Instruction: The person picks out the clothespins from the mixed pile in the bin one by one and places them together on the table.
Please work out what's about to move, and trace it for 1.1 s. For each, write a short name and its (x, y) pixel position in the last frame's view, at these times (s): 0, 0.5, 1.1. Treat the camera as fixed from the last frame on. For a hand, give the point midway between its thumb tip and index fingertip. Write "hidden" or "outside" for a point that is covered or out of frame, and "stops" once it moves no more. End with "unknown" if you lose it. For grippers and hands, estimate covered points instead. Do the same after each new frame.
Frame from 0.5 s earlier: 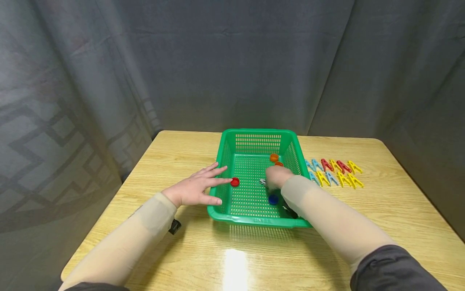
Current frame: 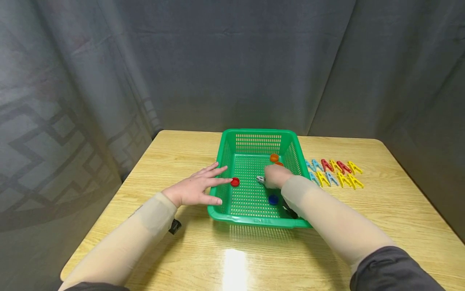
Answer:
light gray clothespin: (262, 179) (251, 166) hidden
right hand: (271, 182) (257, 170) unknown

